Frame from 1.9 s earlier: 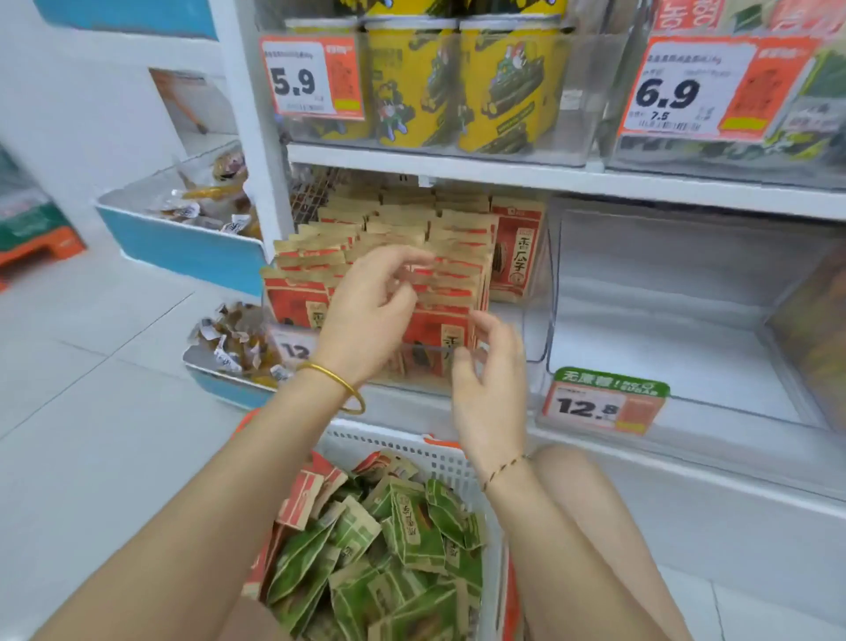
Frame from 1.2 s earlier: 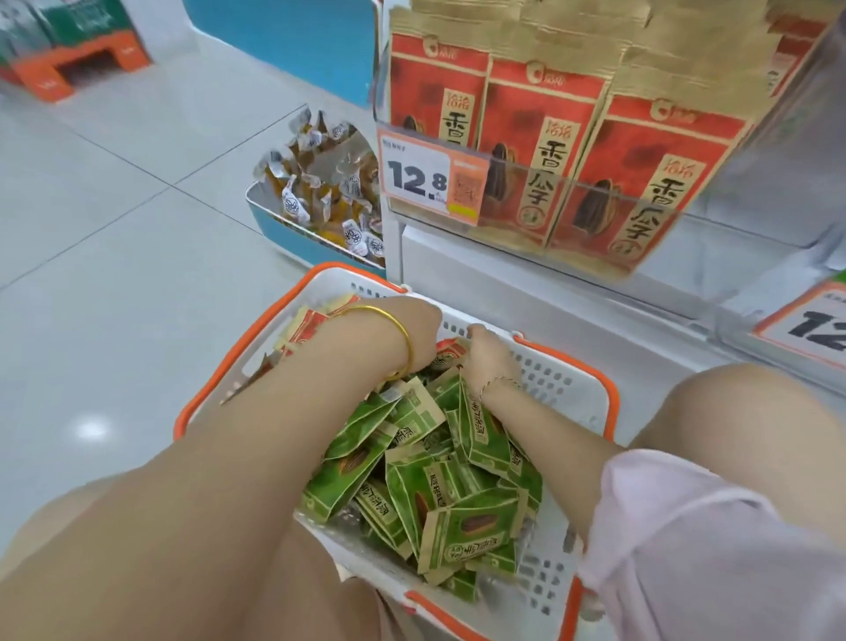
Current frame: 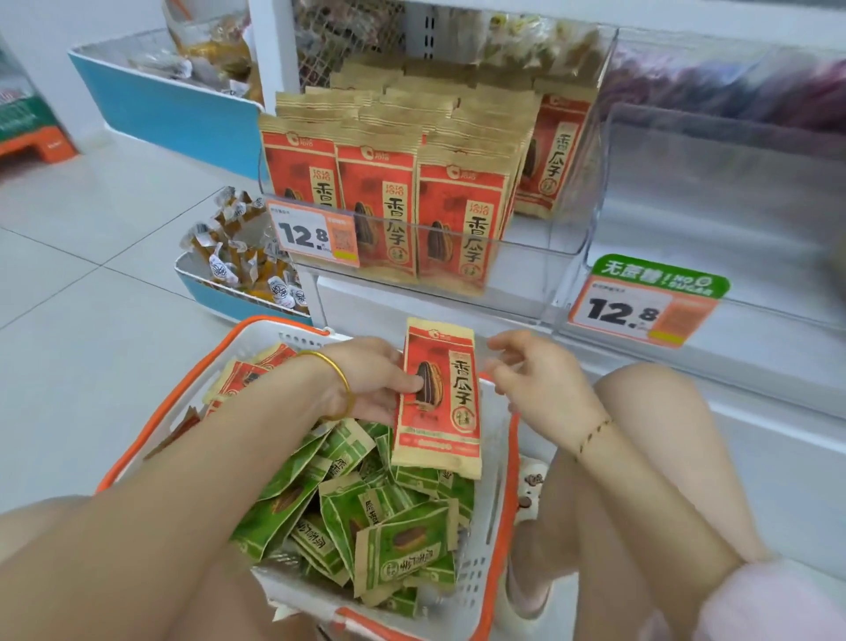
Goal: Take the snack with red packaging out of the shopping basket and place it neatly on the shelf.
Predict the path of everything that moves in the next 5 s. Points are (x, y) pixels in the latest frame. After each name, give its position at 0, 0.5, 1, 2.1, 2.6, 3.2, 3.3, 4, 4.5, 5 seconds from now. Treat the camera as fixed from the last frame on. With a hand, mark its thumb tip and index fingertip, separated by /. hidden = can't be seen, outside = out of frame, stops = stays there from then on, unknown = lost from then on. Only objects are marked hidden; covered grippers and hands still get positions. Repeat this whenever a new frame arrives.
red sunflower seed packet: (439, 397) (531, 277) (639, 66) (550, 148) (548, 146) (542, 143) (543, 153) stops
left hand: (419, 389)/(431, 387) (508, 273)/(517, 241) (516, 91)/(537, 111) (523, 109)/(521, 96) (519, 106)/(509, 96) (520, 109)/(515, 88) (521, 109)/(519, 80) (522, 115)/(526, 76) stops
right hand: (484, 357)/(482, 341) (560, 246)/(573, 216) (656, 84)/(710, 28) (586, 101)/(578, 100) (590, 113)/(577, 105) (531, 179)/(552, 144) (519, 203)/(537, 183) (546, 173)/(547, 182) (553, 160)/(536, 173) (537, 137)/(543, 166)

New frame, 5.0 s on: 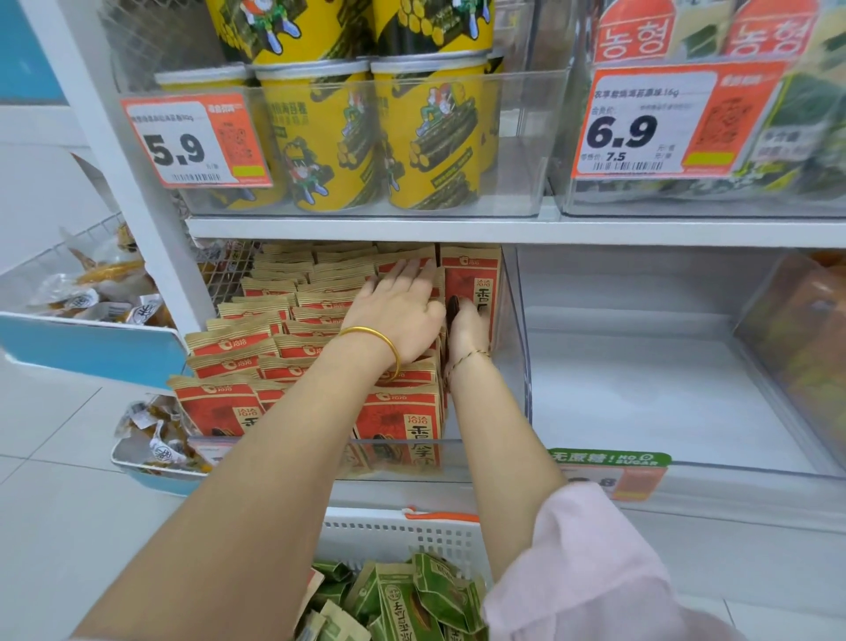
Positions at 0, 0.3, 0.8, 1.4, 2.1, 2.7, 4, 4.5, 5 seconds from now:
red sunflower seed packet: (471, 293) (473, 294) (475, 311) (475, 311) (475, 311) (475, 311) hidden hidden hidden
red sunflower seed packet: hidden hidden hidden (229, 607) (313, 598) (475, 494) (475, 302) (474, 311) (472, 312)
left hand: (431, 296)/(430, 254) (425, 289)/(426, 247) (299, 585)/(320, 562) outside (279, 635)/(271, 584) (464, 505)/(476, 461) (434, 299)/(421, 278) (433, 302)/(420, 282) (442, 301)/(461, 276)
right hand: (456, 294)/(469, 303) (464, 317)/(470, 304) (373, 612)/(364, 577) (283, 582)/(308, 587) (350, 550)/(340, 559) (479, 510)/(484, 478) (513, 303)/(502, 286) (489, 277)/(472, 272) (505, 273)/(494, 253)

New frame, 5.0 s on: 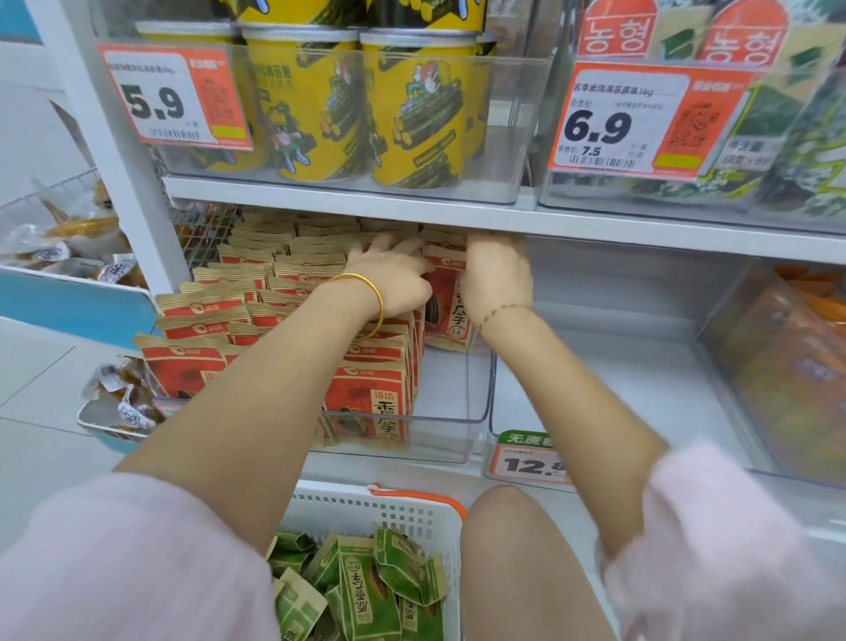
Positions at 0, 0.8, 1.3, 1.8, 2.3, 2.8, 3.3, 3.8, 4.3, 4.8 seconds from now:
red sunflower seed packet: (448, 296) (451, 289) (450, 319) (450, 319) (450, 319) (450, 319) (450, 319) (450, 319) hidden hidden
red sunflower seed packet: hidden hidden hidden (206, 568) (215, 569) (370, 528) (469, 312) (459, 273) (456, 290) (436, 292)
left hand: (419, 283)/(440, 260) (421, 281)/(432, 261) (310, 441)/(344, 412) outside outside/(200, 626) (346, 545)/(355, 525) (450, 335)/(462, 305) (405, 291)/(445, 267) (414, 295)/(409, 259) (414, 302)/(401, 286)
right hand: (483, 260)/(474, 239) (451, 280)/(466, 283) (379, 489)/(374, 438) (251, 580)/(260, 572) (246, 560)/(248, 570) (358, 516)/(366, 504) (487, 327)/(507, 267) (489, 265)/(492, 236) (503, 291)/(493, 284) (479, 283)/(455, 270)

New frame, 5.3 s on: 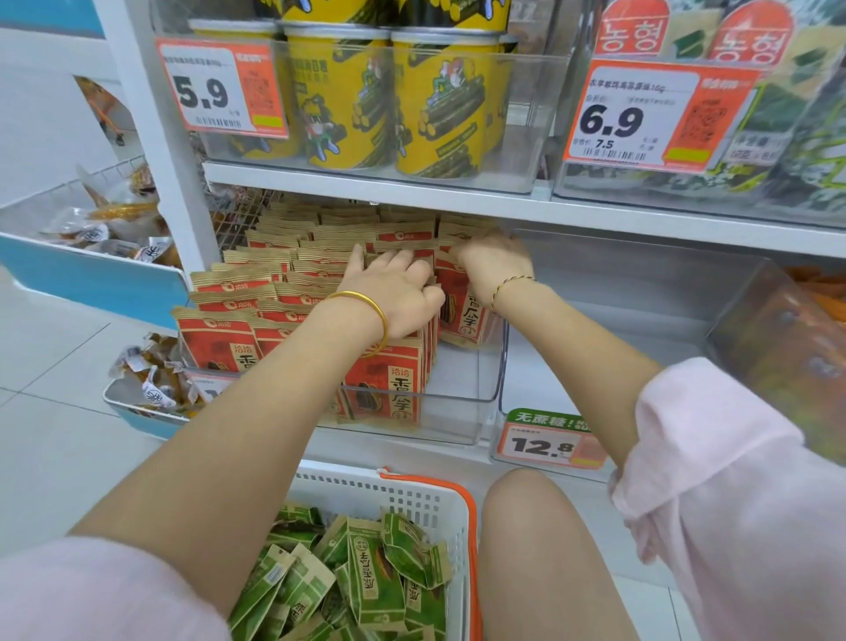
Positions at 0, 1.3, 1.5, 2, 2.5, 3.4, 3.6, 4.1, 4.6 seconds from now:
red sunflower seed packet: outside outside outside outside (148, 623) (278, 553) (365, 530) (557, 266) (454, 278)
left hand: (433, 281)/(428, 266) (428, 284)/(419, 266) (426, 282)/(424, 256) (293, 517)/(310, 505) (131, 579)/(116, 550) (251, 480)/(265, 471) (362, 440)/(375, 426) (427, 258)/(435, 265) (430, 300)/(418, 256)
right hand: (484, 266)/(461, 258) (451, 330)/(463, 304) (455, 340)/(458, 298) (349, 520)/(332, 499) (288, 570)/(278, 554) (312, 538)/(305, 489) (374, 523)/(374, 468) (528, 282)/(577, 255) (462, 280)/(480, 268)

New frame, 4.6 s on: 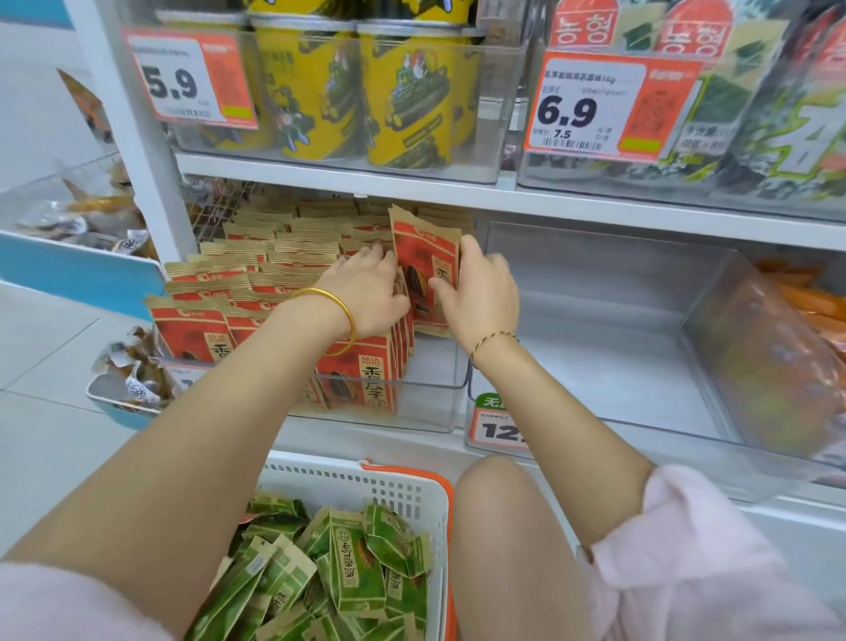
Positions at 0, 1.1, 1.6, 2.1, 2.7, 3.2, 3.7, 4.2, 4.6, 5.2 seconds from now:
red sunflower seed packet: (427, 268) (437, 282) (430, 293) (439, 314) stops
red sunflower seed packet: outside outside outside outside outside outside outside (285, 612) (410, 411) (446, 271)
left hand: (403, 290)/(393, 247) (400, 294)/(401, 246) (402, 292)/(400, 243) (359, 293)/(378, 247) (221, 575)/(223, 550) (199, 606)/(167, 553) (282, 527)/(307, 543) (290, 516)/(284, 502) (419, 289)/(412, 293) (397, 289)/(406, 259)
right hand: (434, 270)/(452, 258) (470, 249)/(439, 250) (455, 300)/(437, 271) (448, 337)/(414, 310) (312, 547)/(295, 540) (293, 561)/(283, 547) (306, 515)/(297, 506) (396, 498)/(411, 437) (427, 352)/(433, 313) (461, 268)/(473, 256)

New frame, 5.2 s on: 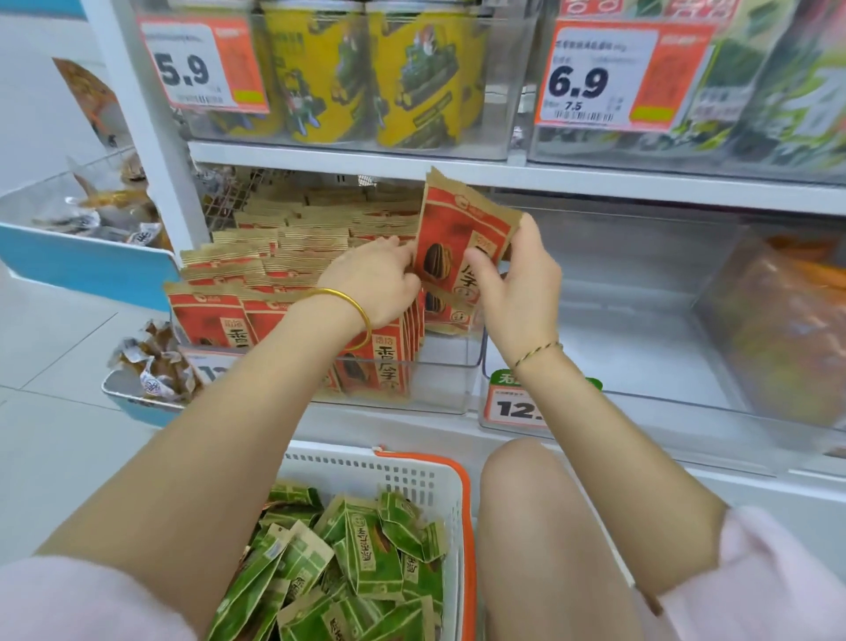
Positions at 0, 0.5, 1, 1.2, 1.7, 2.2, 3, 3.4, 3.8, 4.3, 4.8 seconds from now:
red sunflower seed packet: (461, 243) (447, 281) (448, 304) (447, 300) (445, 298) (450, 294) stops
red sunflower seed packet: outside outside outside outside outside outside outside outside (153, 625) (178, 615) outside
left hand: (409, 271)/(416, 241) (409, 274)/(407, 215) (429, 261)/(430, 229) (428, 248)/(426, 239) (423, 245)/(422, 247) (412, 245)/(428, 244) (375, 238)/(390, 220) (271, 524)/(285, 506) (228, 608)/(168, 567) (217, 612)/(192, 535) (346, 514)/(360, 362)
right hand: (473, 245)/(484, 234) (450, 275)/(457, 233) (451, 293)/(448, 259) (462, 261)/(454, 236) (429, 333)/(424, 310) (426, 312)/(445, 291) (426, 349)/(434, 301) (317, 521)/(305, 502) (299, 550)/(296, 538) (301, 546)/(299, 520) (384, 498)/(387, 460)

